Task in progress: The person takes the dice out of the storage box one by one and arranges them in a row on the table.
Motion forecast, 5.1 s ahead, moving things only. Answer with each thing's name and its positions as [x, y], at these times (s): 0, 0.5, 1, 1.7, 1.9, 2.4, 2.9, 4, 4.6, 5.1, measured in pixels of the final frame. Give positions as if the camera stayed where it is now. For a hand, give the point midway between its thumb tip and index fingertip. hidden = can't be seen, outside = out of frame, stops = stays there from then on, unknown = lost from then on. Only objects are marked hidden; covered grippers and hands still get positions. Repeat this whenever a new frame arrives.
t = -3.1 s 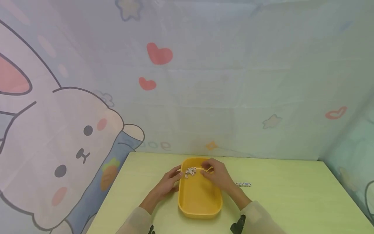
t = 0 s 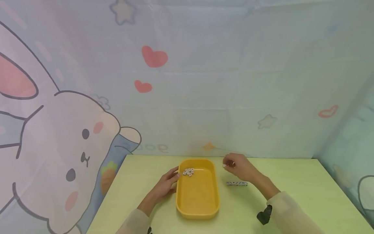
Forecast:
small white die: [224, 166] [249, 174] [248, 178] [248, 174] stops
right hand: [220, 164] [243, 171] [243, 174] [242, 171] [241, 169] [217, 158] [190, 159] [189, 167] [190, 170] [188, 171]

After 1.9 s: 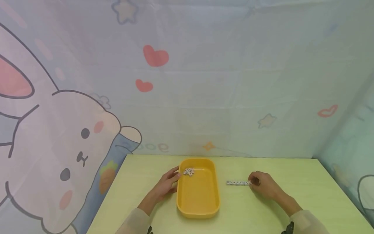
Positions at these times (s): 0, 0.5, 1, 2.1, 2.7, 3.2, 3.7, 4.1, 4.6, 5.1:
small white die: hidden hidden hidden hidden [191, 178] [189, 180] [197, 172] [227, 166] [252, 176] [253, 183]
right hand: [244, 178] [218, 165] [190, 164] [189, 171] [189, 175] [188, 176] [195, 170] [223, 164] [246, 174] [247, 180]

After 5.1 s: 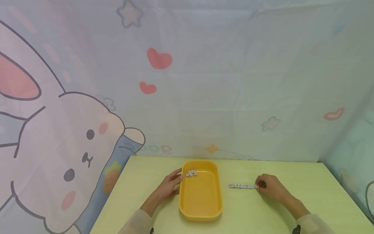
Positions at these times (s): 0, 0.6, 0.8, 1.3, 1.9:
right hand: [251, 183] [249, 184] [242, 177] [220, 169] [192, 164]

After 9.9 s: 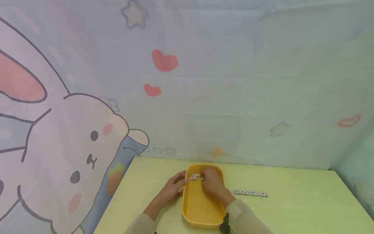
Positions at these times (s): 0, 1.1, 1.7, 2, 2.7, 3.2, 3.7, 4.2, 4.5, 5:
small white die: [202, 179] [224, 176] [265, 181] [270, 188] [270, 192] stops
right hand: [201, 175] [219, 172] [258, 178] [263, 184] [260, 188] [231, 171] [199, 170] [195, 173] [195, 174] [196, 178]

